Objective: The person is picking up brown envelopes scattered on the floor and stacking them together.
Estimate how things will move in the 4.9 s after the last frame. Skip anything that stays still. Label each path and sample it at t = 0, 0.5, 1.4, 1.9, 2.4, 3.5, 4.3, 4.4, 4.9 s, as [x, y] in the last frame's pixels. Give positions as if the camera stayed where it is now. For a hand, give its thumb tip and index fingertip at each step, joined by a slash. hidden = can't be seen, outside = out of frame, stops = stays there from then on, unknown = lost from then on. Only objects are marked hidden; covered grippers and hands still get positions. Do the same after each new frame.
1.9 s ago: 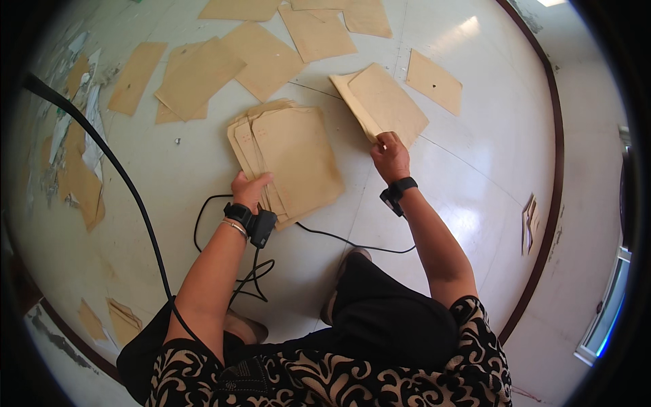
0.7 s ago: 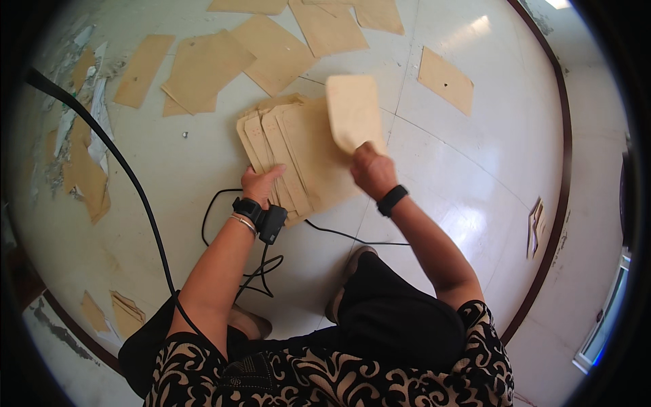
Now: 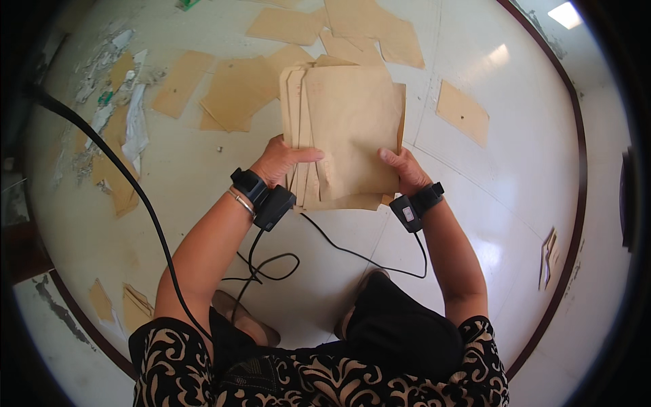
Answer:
thick stack of brown envelopes: [342, 134] [236, 140] [260, 165] [215, 181] [163, 312] [190, 380] [157, 395] hidden hidden
left hand: [318, 152]/[318, 136] [246, 171]/[220, 126] [254, 164]/[250, 147] [214, 175]/[217, 163] [167, 348]/[165, 349] [196, 400]/[198, 402] [177, 298]/[173, 285] [192, 298]/[191, 282] [104, 298]/[103, 290]
right hand: [385, 146]/[369, 143] [336, 122]/[320, 120] [362, 144]/[362, 134] [328, 133]/[325, 129] [294, 171]/[291, 170] [325, 177]/[325, 176] [336, 150]/[336, 144] [354, 133]/[352, 125] [393, 154]/[388, 125]

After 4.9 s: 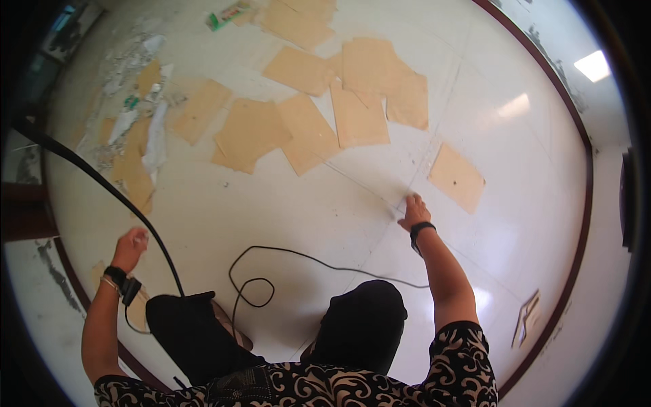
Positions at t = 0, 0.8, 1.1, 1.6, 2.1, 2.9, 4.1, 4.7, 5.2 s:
brown envelope: [254, 132] [254, 132] [254, 132] [254, 132] [270, 128] [258, 135] [256, 148] hidden hidden
brown envelope: [306, 133] [306, 133] [306, 133] [306, 133] [306, 133] [306, 133] [287, 129] [271, 122] [304, 101]
left hand: [146, 243]/[146, 236] [243, 142]/[241, 132] [257, 142]/[255, 115] [260, 147]/[258, 115] [259, 145]/[257, 114] [249, 147]/[254, 140] [250, 167]/[255, 158] [266, 137]/[272, 127] [244, 155]/[234, 139]
right hand: [401, 222]/[408, 198] [418, 223]/[424, 196] [416, 220]/[426, 199] [395, 123]/[395, 118] [297, 138]/[303, 134] [317, 136]/[320, 123] [310, 136]/[311, 136] [289, 124]/[289, 127] [318, 101]/[319, 100]

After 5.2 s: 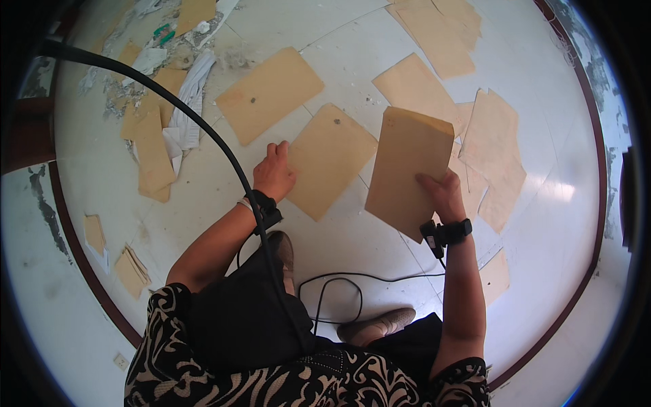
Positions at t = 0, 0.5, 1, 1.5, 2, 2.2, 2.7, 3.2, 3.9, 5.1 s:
brown envelope: [409, 173] [404, 185] [392, 188] hidden hidden hidden hidden hidden hidden hidden
brown envelope with a small dark spot: [325, 161] [333, 164] [396, 124] [382, 178] [379, 183] [372, 179] [377, 180] hidden hidden hidden
brown envelope with a dark round spot: [270, 96] [270, 96] [270, 96] [270, 96] [270, 96] [270, 96] [273, 105] [366, 164] [389, 168] hidden
brown envelope with red print: [153, 153] [153, 153] [153, 153] [153, 153] [153, 153] [153, 153] [153, 153] [153, 153] [147, 143] [369, 173]
stack of brown envelopes: hidden hidden hidden hidden hidden hidden hidden [378, 192] [384, 175] [380, 176]
left hand: [292, 173]/[284, 146] [288, 174]/[283, 168] [329, 166]/[335, 162] [363, 229]/[379, 221] [242, 110]/[233, 86] [243, 113]/[233, 88] [235, 112]/[231, 109] [352, 207]/[356, 203] [191, 154]/[167, 143] [369, 236]/[378, 210]
right hand: [421, 177]/[420, 169] [418, 185]/[416, 179] [408, 187]/[404, 182] [419, 175]/[396, 169] [399, 187]/[399, 179] [396, 187]/[395, 179] [396, 188]/[396, 179] [395, 181]/[386, 179] [400, 178]/[399, 171] [399, 181]/[392, 178]

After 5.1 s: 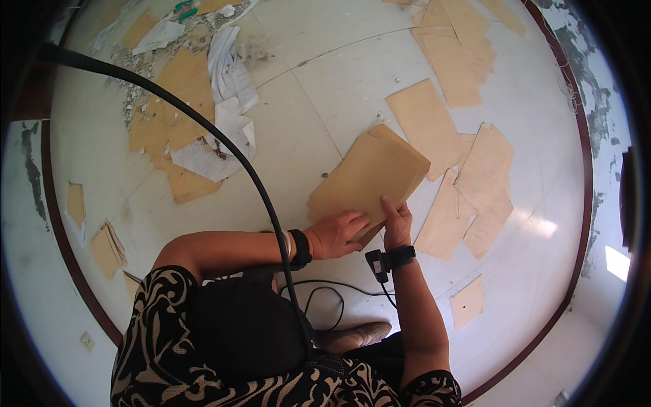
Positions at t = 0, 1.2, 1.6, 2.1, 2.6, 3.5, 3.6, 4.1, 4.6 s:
brown envelope with red print: [366, 183] [378, 186] [373, 177] [357, 210] [352, 205] [358, 196] [368, 188] [380, 190] [379, 196]
brown envelope with red print: [185, 97] [185, 97] [185, 97] [185, 97] [185, 97] [169, 86] [168, 84] [298, 93] [295, 135]
stack of brown envelopes: [374, 187] [375, 188] [382, 196] [387, 191] [357, 203] [366, 195] [373, 188] [378, 189] [375, 194]
left hand: [357, 246]/[369, 221] [309, 212]/[331, 195] [319, 209]/[336, 195] [334, 151]/[329, 154] [338, 146]/[342, 132] [167, 126]/[167, 118] [164, 118]/[163, 114] [249, 140]/[261, 130] [249, 151]/[252, 138]
right hand: [392, 194]/[385, 191] [395, 194]/[389, 192] [395, 196]/[391, 192] [397, 203]/[392, 198] [376, 209]/[374, 202] [389, 207]/[389, 200] [393, 204]/[393, 195] [395, 204]/[391, 194] [392, 209]/[388, 200]

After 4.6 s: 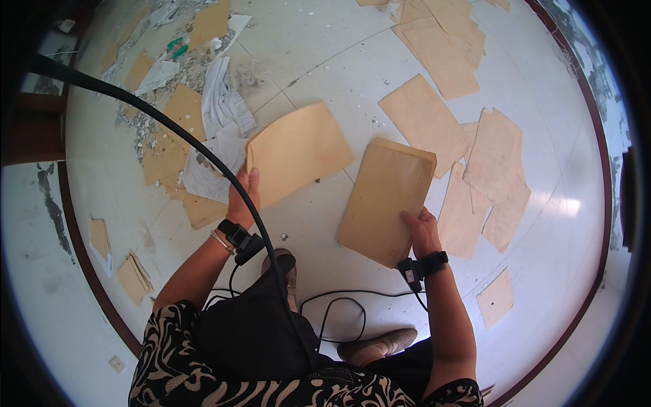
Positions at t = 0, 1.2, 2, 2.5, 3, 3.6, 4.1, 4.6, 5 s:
brown envelope with red print: [298, 155] [360, 190] [337, 162] [311, 221] [368, 203] [359, 201] [370, 204] [365, 199] [379, 204]
stack of brown envelopes: [388, 201] [387, 195] [392, 202] [383, 203] [377, 213] [364, 203] [392, 196] [388, 191] [396, 195]
loose bunch of dusty brown envelopes: [171, 153] [171, 153] [171, 153] [171, 153] [171, 153] [171, 153] [171, 153] [170, 155] [178, 127]
crumpled dirty white paper: [214, 166] [214, 166] [214, 166] [214, 166] [214, 166] [214, 166] [214, 166] [214, 166] [243, 121]
left hand: [261, 174]/[262, 161] [364, 241]/[357, 198] [291, 170]/[297, 152] [314, 165]/[314, 167] [367, 162]/[364, 163] [323, 206]/[329, 205] [236, 198]/[230, 193] [202, 194]/[196, 196] [204, 139]/[199, 139]
right hand: [405, 214]/[402, 206] [389, 207]/[376, 202] [409, 209]/[402, 204] [398, 215]/[398, 206] [385, 222]/[383, 213] [387, 211]/[382, 208] [407, 214]/[412, 212] [407, 213]/[401, 202] [413, 215]/[407, 202]

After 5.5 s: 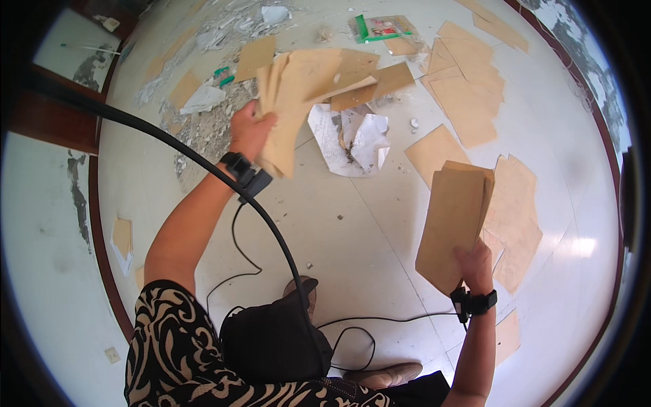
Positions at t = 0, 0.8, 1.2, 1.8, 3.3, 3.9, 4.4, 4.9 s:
brown envelope with red print: [451, 230] [467, 217] [450, 218] [434, 206] [321, 192] [347, 222] [355, 238] [379, 244]
stack of brown envelopes: [456, 228] [470, 215] [454, 217] [436, 205] [319, 189] [346, 220] [355, 234] [379, 246]
loose bunch of dusty brown envelopes: [295, 100] [317, 143] [291, 171] [372, 255] [372, 255] [372, 255] [372, 255] hidden
brown envelope: hidden hidden hidden hidden [421, 236] [464, 280] [452, 274] [417, 281]
left hand: [275, 116]/[273, 108] [300, 162]/[294, 144] [287, 175]/[283, 158] [333, 188]/[338, 179] [306, 188]/[309, 173] [334, 218]/[338, 204] [348, 232]/[351, 218] [372, 245]/[375, 235]
right hand: [462, 247]/[461, 236] [469, 237]/[468, 225] [460, 237]/[457, 226] [454, 224]/[448, 213] [459, 245]/[465, 237] [502, 268]/[505, 261] [489, 277]/[494, 261] [462, 265]/[461, 243]

